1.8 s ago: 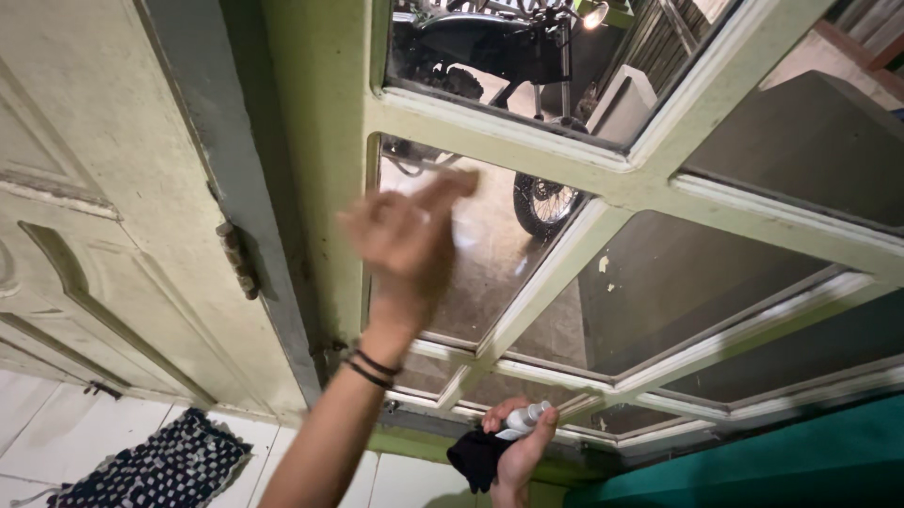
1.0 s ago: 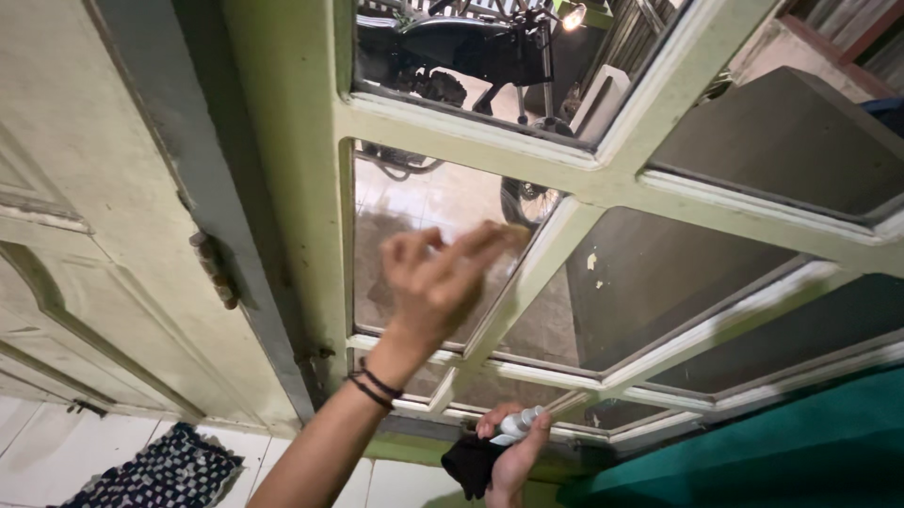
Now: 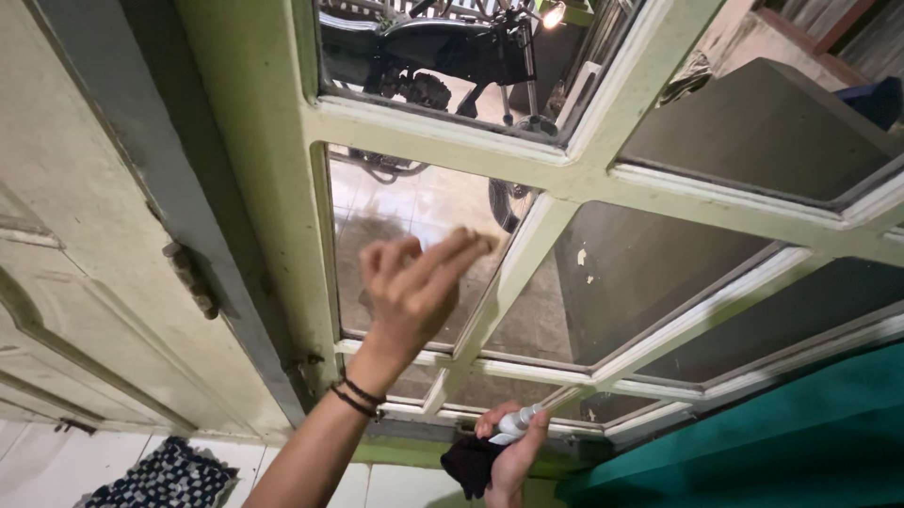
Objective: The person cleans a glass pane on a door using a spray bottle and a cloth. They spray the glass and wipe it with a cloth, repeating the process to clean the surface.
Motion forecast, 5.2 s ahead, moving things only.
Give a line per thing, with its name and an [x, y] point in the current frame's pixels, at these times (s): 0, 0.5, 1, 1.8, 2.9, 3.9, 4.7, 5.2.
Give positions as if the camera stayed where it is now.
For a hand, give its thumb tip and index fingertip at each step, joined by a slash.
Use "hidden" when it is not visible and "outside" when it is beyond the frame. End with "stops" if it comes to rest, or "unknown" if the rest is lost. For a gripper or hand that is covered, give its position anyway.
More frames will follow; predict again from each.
small yellow sponge: [486, 244] [493, 242] [508, 228] [512, 245] [453, 283] [444, 260] [462, 256] [460, 252]
left hand: [469, 242]/[485, 230] [470, 243]/[493, 231] [484, 228]/[508, 213] [493, 254]/[516, 238] [438, 286]/[461, 276] [428, 266]/[453, 250] [426, 262]/[452, 240] [436, 251]/[452, 237]

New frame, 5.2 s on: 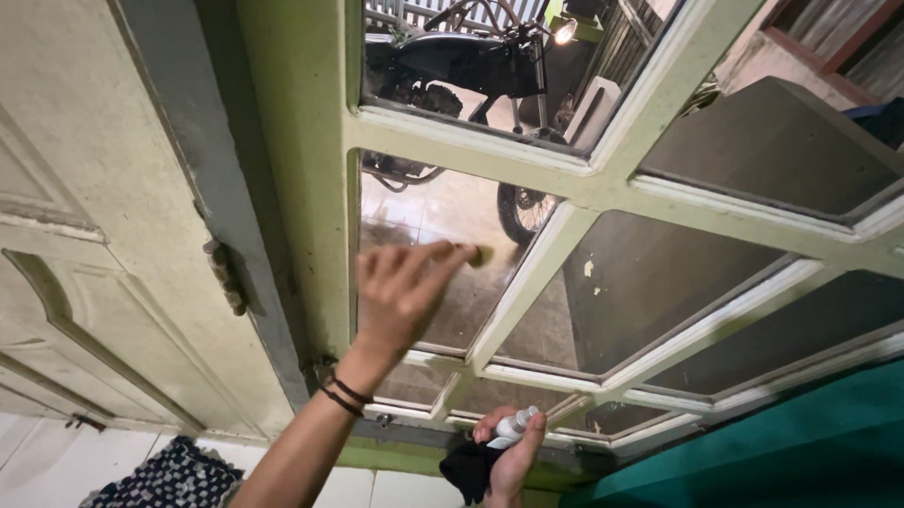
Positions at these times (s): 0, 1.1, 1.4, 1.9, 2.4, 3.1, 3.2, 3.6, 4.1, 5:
small yellow sponge: [479, 255] [477, 211] [504, 260] [511, 256] [470, 258] [428, 192] [457, 226] [407, 191] [398, 207] [388, 283]
left hand: [455, 254]/[471, 241] [451, 213]/[461, 203] [486, 256]/[501, 244] [499, 248]/[507, 234] [455, 251]/[467, 239] [401, 204]/[411, 192] [430, 225]/[444, 212] [384, 204]/[387, 192] [370, 222]/[377, 207] [376, 283]/[378, 268]

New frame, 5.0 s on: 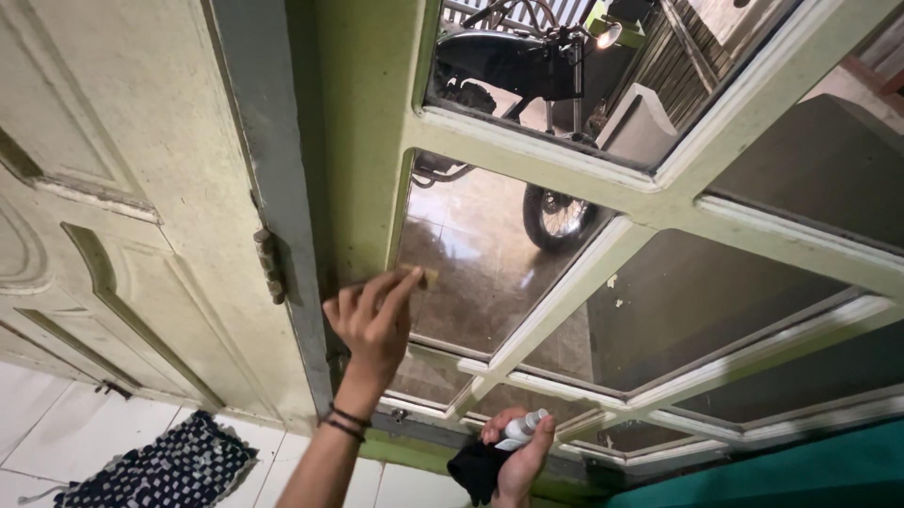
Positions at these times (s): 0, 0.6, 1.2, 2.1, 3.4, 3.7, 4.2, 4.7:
small yellow sponge: [425, 278] [448, 227] [463, 197] [460, 263] [451, 175] [437, 252] [495, 181] [531, 215]
left hand: [413, 277]/[417, 263] [427, 237]/[435, 223] [436, 211]/[449, 199] [452, 267]/[456, 253] [426, 189]/[440, 173] [422, 252]/[431, 239] [481, 187]/[486, 174] [519, 209]/[528, 199]

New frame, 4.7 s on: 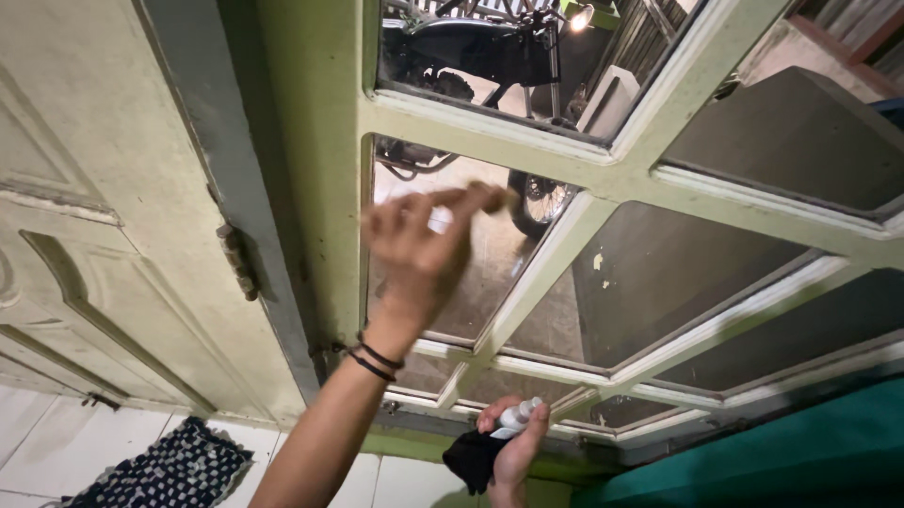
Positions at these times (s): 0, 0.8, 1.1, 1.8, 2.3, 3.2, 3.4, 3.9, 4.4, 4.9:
small yellow sponge: [494, 199] [524, 210] [518, 257] [513, 230] [514, 219] [486, 175] [474, 232] [462, 197] [437, 293] [440, 188]
small white spray bottle: [516, 418] [578, 369] [576, 371] [571, 380] [567, 378] [559, 377] [556, 377] [552, 376] [542, 378] [542, 377]
black cloth: [470, 459] [522, 403] [520, 403] [517, 413] [513, 411] [503, 413] [502, 413] [498, 414] [493, 414] [490, 414]
left hand: [482, 194]/[490, 183] [496, 219]/[513, 205] [497, 264]/[516, 248] [497, 231]/[514, 218] [495, 219]/[503, 206] [466, 179]/[477, 172] [460, 236]/[469, 222] [445, 203]/[452, 193] [418, 297]/[433, 288] [418, 203]/[424, 191]
right hand: [550, 409]/[499, 417] [621, 373]/[555, 370] [620, 376]/[555, 369] [613, 385]/[549, 377] [610, 385]/[547, 378] [600, 381]/[535, 377] [597, 378]/[535, 375] [591, 378]/[528, 376] [581, 376]/[521, 379] [580, 377]/[521, 378]

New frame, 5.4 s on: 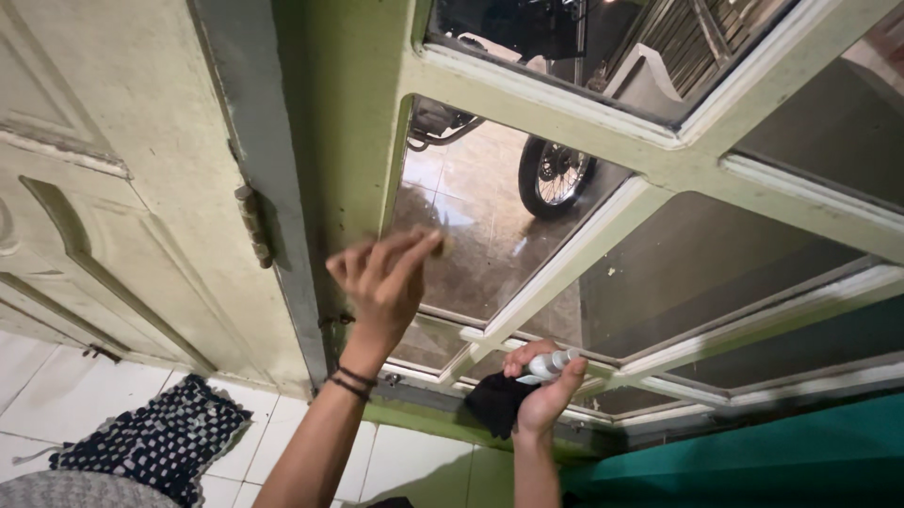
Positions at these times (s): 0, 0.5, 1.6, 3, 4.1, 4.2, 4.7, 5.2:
small yellow sponge: [438, 243] [525, 143] [566, 206] [496, 290] [479, 304] [486, 299] [520, 253] [480, 302]
left hand: [428, 242]/[434, 229] [510, 144]/[503, 147] [535, 203]/[564, 184] [475, 300]/[495, 282] [461, 317]/[480, 299] [464, 307]/[485, 288] [501, 252]/[523, 241] [462, 309]/[485, 292]
right hand: [588, 364]/[525, 364] [595, 366]/[531, 365] [599, 377]/[535, 375] [591, 381]/[534, 378] stops

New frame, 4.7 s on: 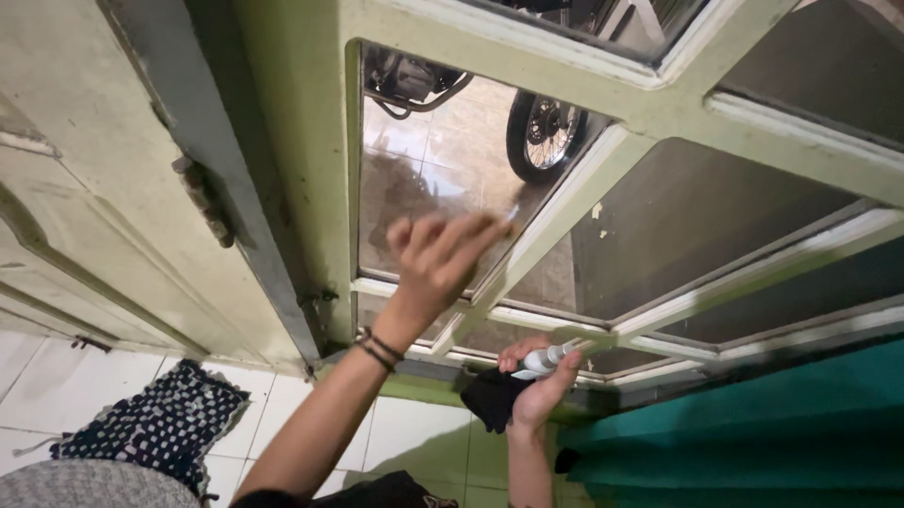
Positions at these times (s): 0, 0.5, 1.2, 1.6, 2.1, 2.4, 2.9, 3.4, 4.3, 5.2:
small yellow sponge: [504, 227] [466, 281] [446, 279] [456, 226] [437, 272] [431, 278] [448, 211] [415, 284] [409, 278] [393, 239]
small white spray bottle: [544, 360] [542, 360] [541, 360] [543, 360] [536, 363] [536, 363] [537, 361] [530, 360] [520, 355] [514, 352]
black cloth: [490, 398] [488, 398] [489, 397] [491, 397] [484, 402] [484, 403] [485, 399] [480, 401] [473, 396] [467, 395]
left hand: [484, 228]/[507, 215] [448, 290]/[471, 271] [423, 289]/[447, 273] [436, 223]/[458, 218] [419, 280]/[434, 268] [407, 288]/[429, 272] [426, 211]/[443, 204] [391, 295]/[411, 278] [389, 287]/[401, 274] [380, 244]/[386, 232]
right hand: [584, 360]/[524, 360] [582, 358]/[523, 359] [578, 356]/[520, 360] [581, 359]/[523, 360] [576, 359]/[517, 363] [576, 359]/[517, 363] [576, 357]/[516, 364] [568, 355]/[511, 360] [558, 348]/[502, 355] [550, 344]/[494, 354]

